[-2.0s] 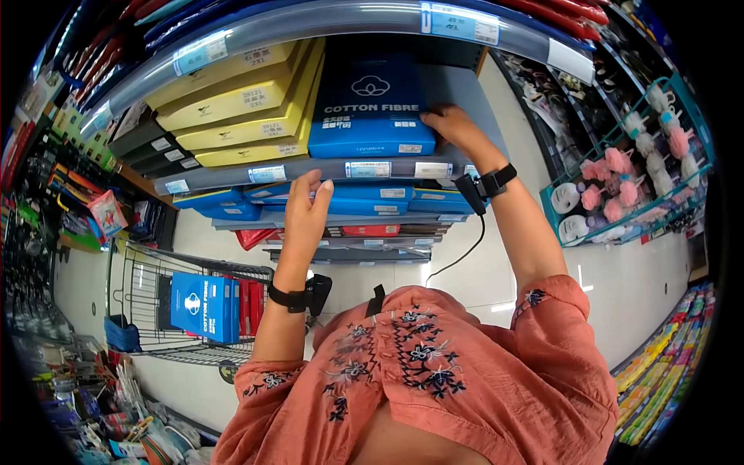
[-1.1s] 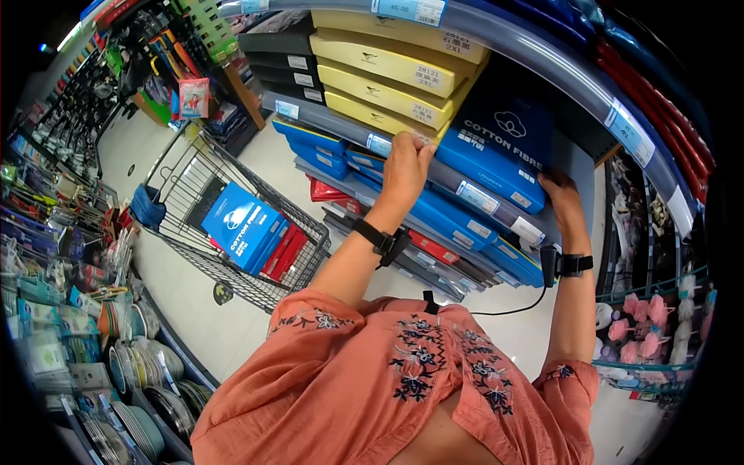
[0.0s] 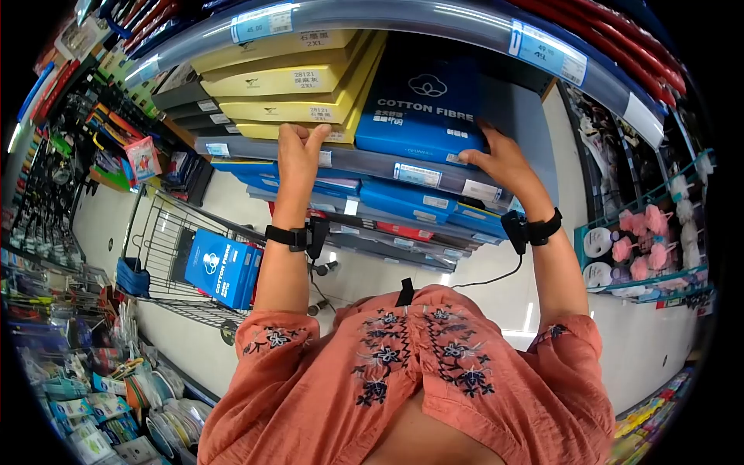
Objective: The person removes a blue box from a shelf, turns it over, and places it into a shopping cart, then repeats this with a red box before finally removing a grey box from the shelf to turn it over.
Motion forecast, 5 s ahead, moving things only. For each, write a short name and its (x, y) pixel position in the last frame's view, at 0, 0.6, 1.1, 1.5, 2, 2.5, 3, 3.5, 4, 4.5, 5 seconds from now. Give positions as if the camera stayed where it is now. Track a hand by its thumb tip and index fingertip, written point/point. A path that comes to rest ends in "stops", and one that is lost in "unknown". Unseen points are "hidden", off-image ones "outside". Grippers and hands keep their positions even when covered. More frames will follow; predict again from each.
blue Cotton Fibre box: (214, 266) (214, 266) (214, 266) (214, 266) (214, 266) (217, 267) (217, 266) (214, 263) (209, 265) (206, 249) (220, 237)
left hand: (325, 126)/(304, 135) (313, 120)/(297, 131) (310, 112)/(293, 119) (285, 179)/(284, 185) (214, 285)/(218, 291) (222, 294)/(235, 302) (237, 293)/(224, 295) (211, 294)/(225, 301) (199, 299)/(209, 299) (191, 300)/(201, 293) (203, 298)/(210, 287)
right hand: (461, 155)/(476, 121) (465, 157)/(477, 131) (471, 157)/(480, 131) (389, 216)/(387, 204) (299, 258)/(302, 257) (280, 269)/(284, 270) (282, 266)/(287, 267) (282, 266)/(287, 266) (274, 265)/(280, 264) (238, 259)/(248, 252) (252, 259)/(256, 247)

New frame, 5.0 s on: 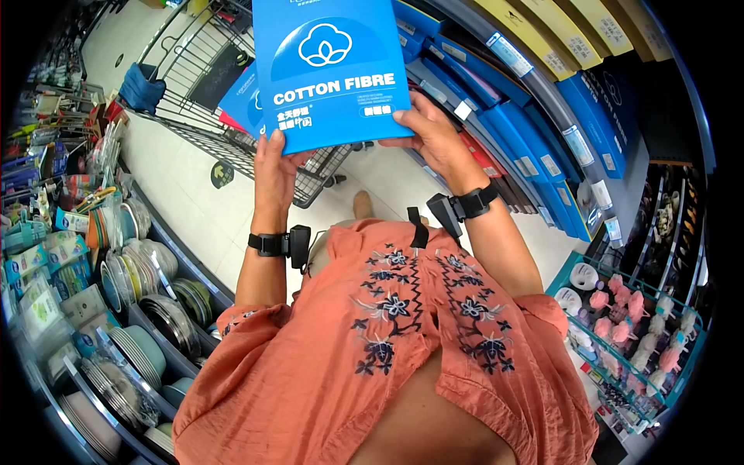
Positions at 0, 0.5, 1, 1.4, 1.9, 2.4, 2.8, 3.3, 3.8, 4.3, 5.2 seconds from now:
blue Cotton Fibre box: (330, 60) (325, 56) (330, 45) (333, 38) (337, 23) outside outside (441, 18) (516, 72) (592, 164) (621, 167)
left hand: (278, 130)/(286, 118) (276, 133)/(281, 114) (297, 135)/(284, 110) (294, 130)/(284, 102) (306, 116)/(293, 87) (316, 104)/(298, 70) (337, 103)/(319, 61) (363, 110)/(356, 65) (434, 136)/(428, 84) (535, 181)/(533, 142) (592, 130)/(582, 140)
right hand: (396, 111)/(388, 98) (407, 118)/(396, 93) (419, 110)/(408, 84) (424, 104)/(410, 79) (433, 100)/(419, 71) (451, 107)/(439, 68) (472, 125)/(464, 82) (504, 164)/(503, 111) (523, 199)/(528, 153) (549, 244)/(557, 212) (613, 238)/(603, 221)

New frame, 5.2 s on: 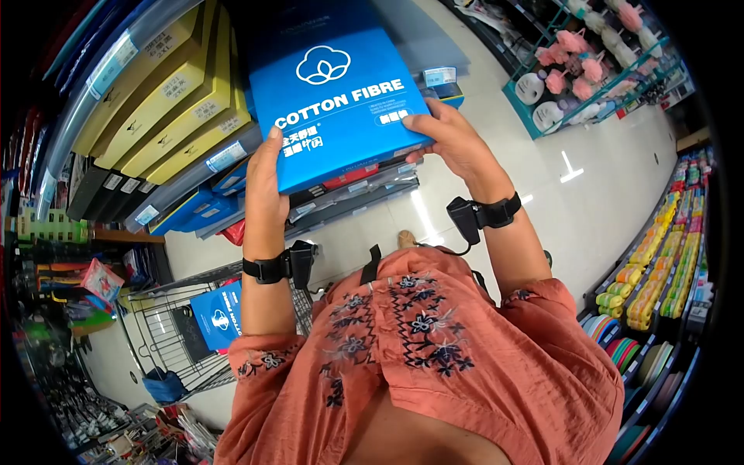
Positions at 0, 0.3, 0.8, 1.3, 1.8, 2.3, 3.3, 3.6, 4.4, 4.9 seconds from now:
blue Cotton Fibre box: (329, 84) (321, 78) (318, 67) (310, 59) (296, 38) (292, 42) (305, 58) stops
blue Cotton Fibre box: (220, 317) (220, 317) (220, 317) (220, 317) (220, 317) (220, 317) (241, 310) (242, 310) (218, 296) (205, 307)
left hand: (273, 129)/(295, 127) (268, 125)/(289, 123) (269, 156)/(255, 141) (277, 152)/(253, 141) (264, 113)/(248, 124) (261, 123)/(256, 137) (247, 331)/(255, 333) (242, 334)/(255, 332) (216, 350)/(221, 336) (232, 323)/(237, 291)
right hand: (407, 117)/(400, 112) (400, 110)/(392, 102) (404, 93)/(392, 92) (399, 101)/(398, 72) (368, 70)/(385, 57) (357, 59)/(374, 49) (263, 246)/(268, 241) (263, 259)/(267, 254) (205, 290)/(218, 268) (251, 377)/(198, 347)

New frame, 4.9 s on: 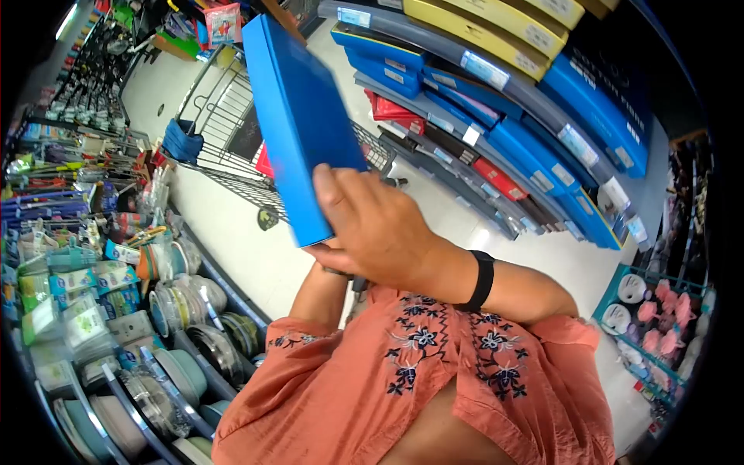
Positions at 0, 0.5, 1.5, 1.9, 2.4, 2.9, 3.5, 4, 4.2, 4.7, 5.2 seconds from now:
blue Cotton Fibre box: (302, 128) (397, 178) (530, 204) (575, 226) (615, 253) (630, 240) (633, 248) (636, 262) (639, 262) (663, 228) (661, 149)
left hand: (337, 174)/(369, 156) (390, 201)/(443, 186) (398, 223)/(393, 192) (432, 231)/(418, 188) (499, 245)/(490, 199) (546, 196)/(538, 170) (552, 230)/(525, 161) (538, 277)/(542, 218) (539, 274)/(542, 223) (577, 200)/(567, 158) (588, 134)/(576, 90)
right hand: (320, 245)/(319, 170) (386, 329)/(381, 281) (558, 287)/(562, 222) (572, 295)/(575, 236) (587, 314)/(590, 261) (604, 302)/(604, 256) (610, 303)/(608, 257) (625, 300)/(615, 257) (628, 301)/(619, 257) (645, 302)/(639, 239) (651, 219)/(654, 195)

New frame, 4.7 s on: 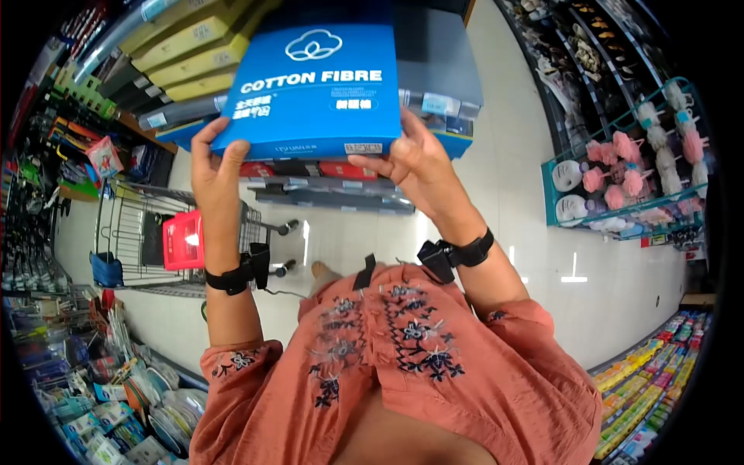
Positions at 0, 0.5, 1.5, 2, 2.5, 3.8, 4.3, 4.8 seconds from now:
blue Cotton Fibre box: (313, 72) (320, 29) (312, 15) (313, 17) (310, 32) stops
left hand: (241, 139)/(226, 123) (262, 88)/(241, 71) (271, 60)/(242, 63) (290, 72)/(271, 71) (287, 80)/(277, 84) (191, 91)/(193, 95) (173, 91)/(165, 90) (159, 161)/(157, 163)
right hand: (393, 139)/(380, 105) (376, 78)/(394, 60) (362, 51)/(379, 42) (365, 63)/(380, 46) (367, 49)/(377, 50) (230, 77)/(237, 78) (235, 69)/(244, 81) (232, 112)/(240, 120)

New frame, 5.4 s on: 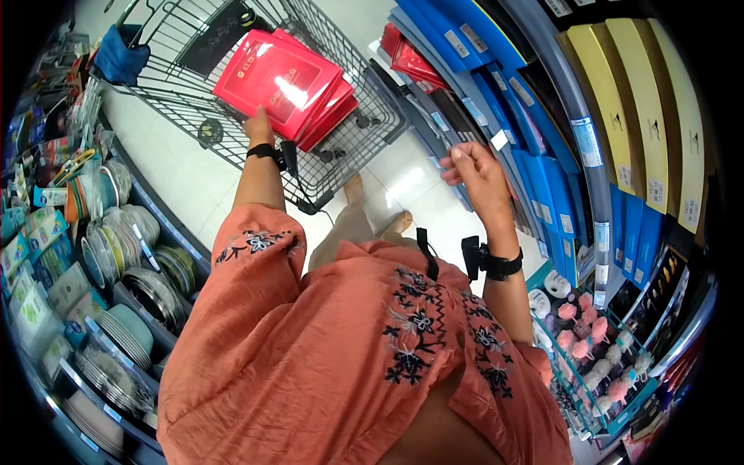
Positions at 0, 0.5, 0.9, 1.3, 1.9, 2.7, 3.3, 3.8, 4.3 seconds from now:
red box with gold lettering: (274, 83) (275, 83) (274, 75) (285, 87) (340, 151) (439, 207) (484, 205) (481, 212) (477, 219)
left hand: (262, 104)/(259, 113) (258, 103)/(263, 108) (255, 94)/(262, 96) (250, 101)/(259, 99) (276, 179)/(287, 160) (347, 232)/(349, 202) (411, 293)/(434, 247) (421, 271)/(438, 230) (441, 268)/(451, 223)
right hand: (455, 153)/(448, 154) (448, 154)/(442, 158) (440, 162)/(435, 165) (410, 180)/(415, 167) (382, 226)/(359, 206) (518, 279)/(529, 245) (557, 280)/(554, 248) (563, 286)/(553, 261) (528, 287)/(526, 258)

